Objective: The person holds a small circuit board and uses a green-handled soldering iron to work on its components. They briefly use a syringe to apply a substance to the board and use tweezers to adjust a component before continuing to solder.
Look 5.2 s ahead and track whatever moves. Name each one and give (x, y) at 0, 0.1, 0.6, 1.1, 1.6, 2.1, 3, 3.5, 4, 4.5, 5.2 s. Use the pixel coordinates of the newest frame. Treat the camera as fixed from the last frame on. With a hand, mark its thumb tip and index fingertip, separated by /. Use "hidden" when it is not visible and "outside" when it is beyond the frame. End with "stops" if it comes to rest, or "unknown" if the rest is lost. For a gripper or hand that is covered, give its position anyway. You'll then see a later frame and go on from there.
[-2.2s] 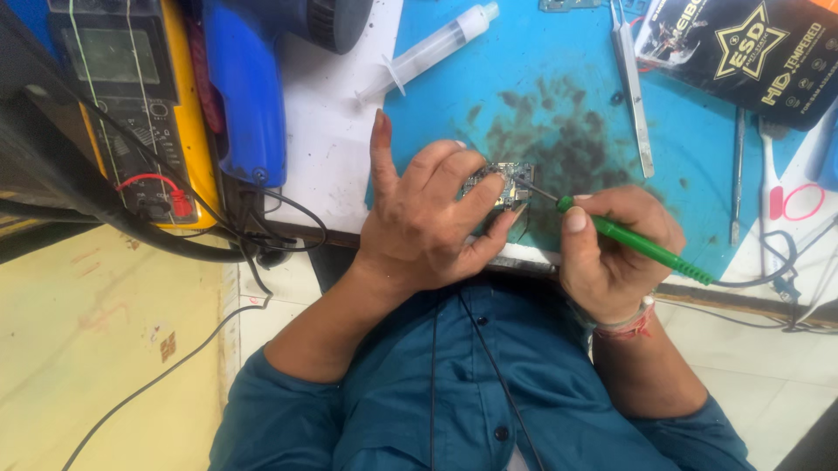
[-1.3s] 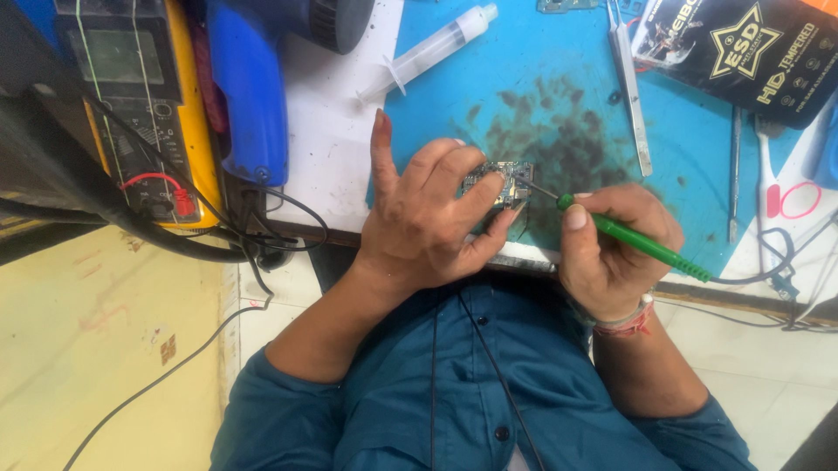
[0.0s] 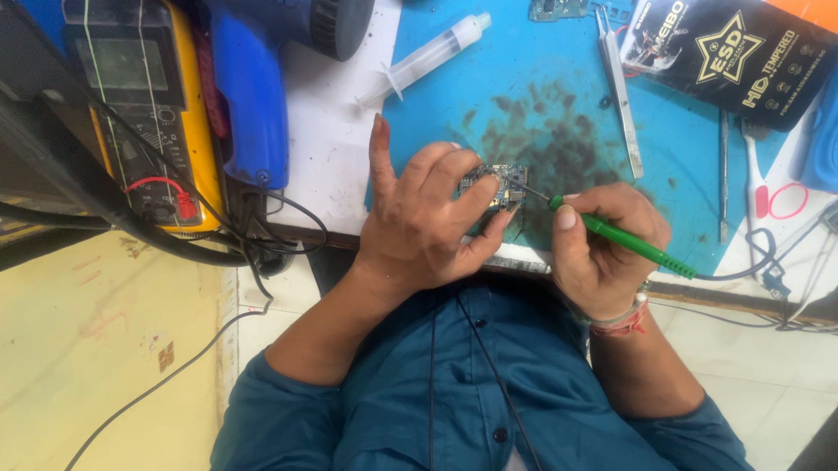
small circuit board: (495, 187) (495, 187) (495, 185) (496, 186) (496, 184) (496, 185) (497, 184) (497, 184) (496, 184) (499, 177) (484, 174)
green-handled soldering iron: (602, 229) (602, 229) (605, 227) (604, 228) (604, 228) (603, 229) (604, 230) (604, 231) (603, 229) (625, 231) hidden
right hand: (566, 204)/(574, 203) (565, 202)/(573, 201) (565, 202)/(574, 200) (565, 202)/(575, 201) (569, 203)/(576, 202) (566, 203)/(576, 205) (567, 202)/(577, 204) (567, 202)/(577, 204) (568, 201)/(575, 202) (594, 206)/(597, 206) unknown

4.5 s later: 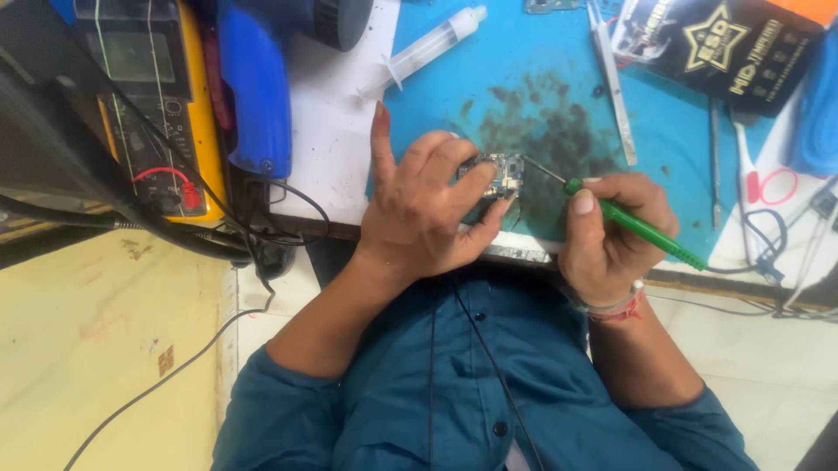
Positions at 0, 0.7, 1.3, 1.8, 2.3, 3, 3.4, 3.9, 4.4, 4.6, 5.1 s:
clear plastic syringe: (423, 52) (423, 52) (423, 52) (423, 52) (423, 52) (427, 71) (436, 71) (436, 55) stops
metal tweezers: (613, 84) (613, 84) (613, 84) (613, 84) (613, 84) (641, 96) (646, 7) (647, 48) (639, 58) (631, 58) (628, 61)
left hand: (502, 203)/(487, 173) (500, 212)/(484, 172) (499, 218)/(484, 177) (501, 216)/(485, 175) (500, 212)/(474, 167) (425, 103)/(410, 68) (416, 103)/(422, 54) (410, 86)/(425, 34) (409, 87)/(427, 35) (409, 88)/(428, 38) (402, 95)/(428, 42)

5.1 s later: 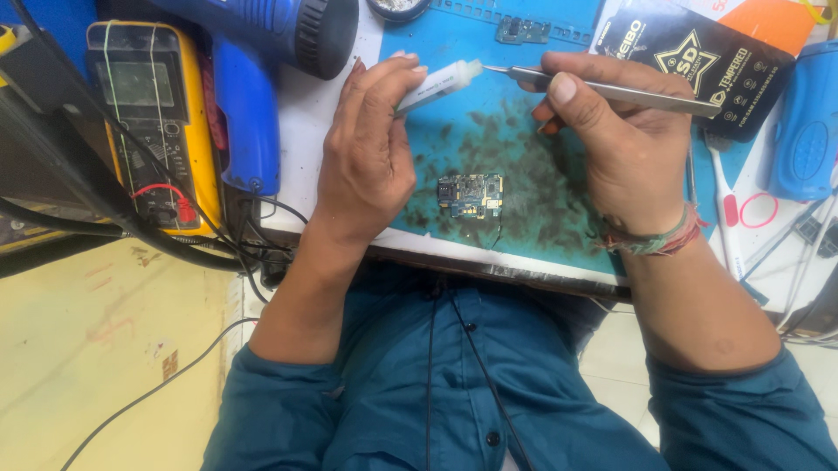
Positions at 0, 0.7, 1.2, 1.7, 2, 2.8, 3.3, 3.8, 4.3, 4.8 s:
small circuit board: (470, 195) (470, 195) (470, 195) (477, 192) (478, 191) (480, 200) (481, 201) (479, 195) (480, 193) (487, 194)
clear plastic syringe: (429, 88) (416, 64) (386, 69) stops
metal tweezers: (606, 90) (626, 76) (638, 86) (648, 103) (586, 201) (534, 256) (530, 263) (529, 261) (540, 257) (555, 167)
left hand: (393, 119)/(415, 73) (402, 112)/(405, 69) (462, 206)/(444, 146) (465, 225)/(453, 170) (459, 227)/(450, 171) (465, 234)/(457, 165) (465, 232)/(458, 168) (469, 227)/(457, 169) (468, 230)/(455, 169) (468, 231)/(457, 177)
right hand: (559, 87)/(551, 70) (592, 78)/(589, 44) (607, 78)/(605, 34) (605, 86)/(618, 50) (562, 191)/(574, 170) (513, 226)/(519, 225) (507, 235)/(513, 230) (506, 233)/(512, 231) (519, 225)/(520, 212) unknown

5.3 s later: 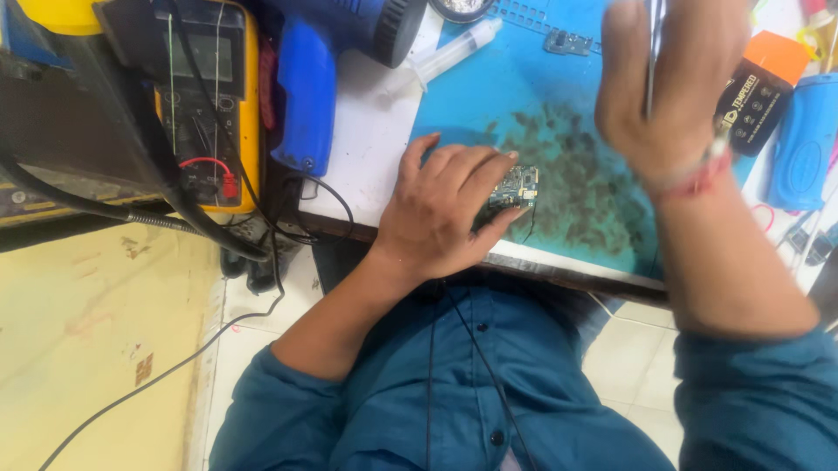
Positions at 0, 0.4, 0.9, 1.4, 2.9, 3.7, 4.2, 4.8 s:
metal tweezers: (653, 46) (589, 228) (589, 241) (609, 194) (603, 33) (605, 34) (607, 35) (733, 112)
left hand: (513, 213)/(508, 157) (514, 204)/(520, 157) (507, 201)/(515, 180) (523, 211)/(513, 163) (518, 212)/(507, 157) stops
right hand: (628, 21)/(631, 1) (572, 201)/(533, 190) (596, 226)/(549, 225) (599, 185)/(595, 155) (607, 12)/(600, 6) unknown

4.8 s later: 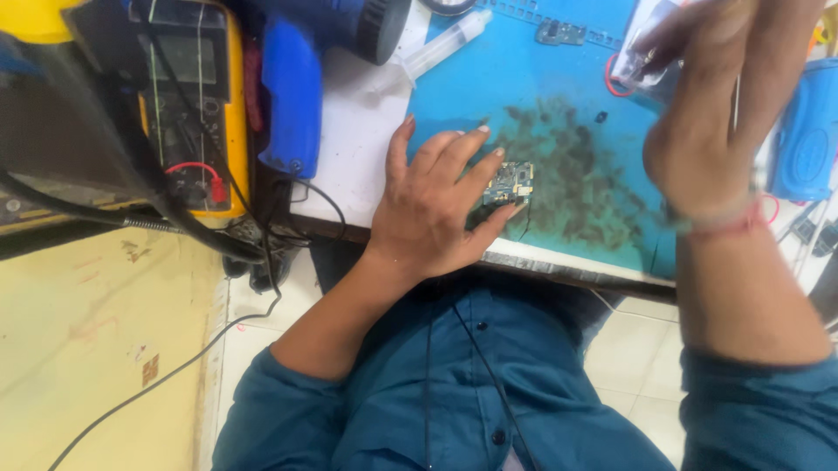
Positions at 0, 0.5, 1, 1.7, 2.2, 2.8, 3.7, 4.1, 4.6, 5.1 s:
green-handled soldering iron: hidden hidden hidden hidden hidden hidden hidden (633, 239) (605, 229) (612, 252)
metal tweezers: (736, 98) (591, 223) (576, 233) (577, 237) (585, 233) (623, 120) stops
right hand: (674, 44)/outside (568, 196)/(575, 180) (550, 204)/(555, 190) (552, 207)/(555, 195) (560, 209)/(567, 192) outside outside (613, 209)/(627, 205) (578, 192)/(590, 190) (582, 217)/(590, 207)

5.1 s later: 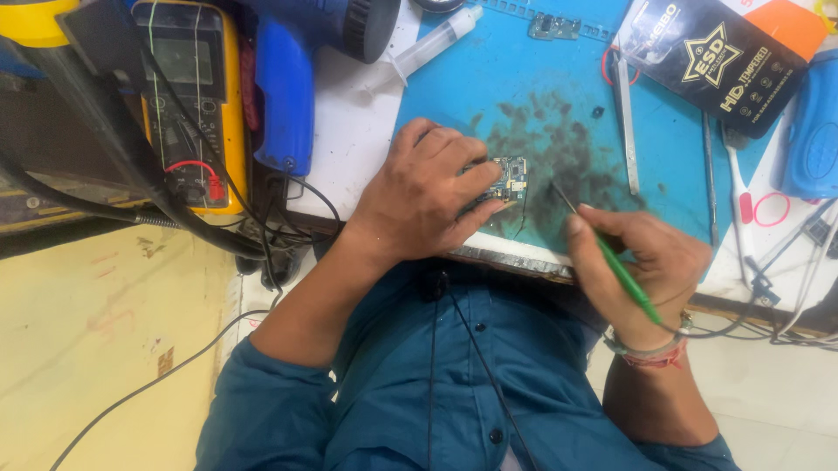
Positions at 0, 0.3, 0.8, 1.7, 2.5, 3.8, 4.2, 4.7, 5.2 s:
green-handled soldering iron: (610, 258) (602, 242) (589, 232) (585, 230) stops
right hand: (579, 221)/(588, 211) (570, 211)/(584, 208) (555, 205)/(571, 204) (550, 203)/(566, 201) stops

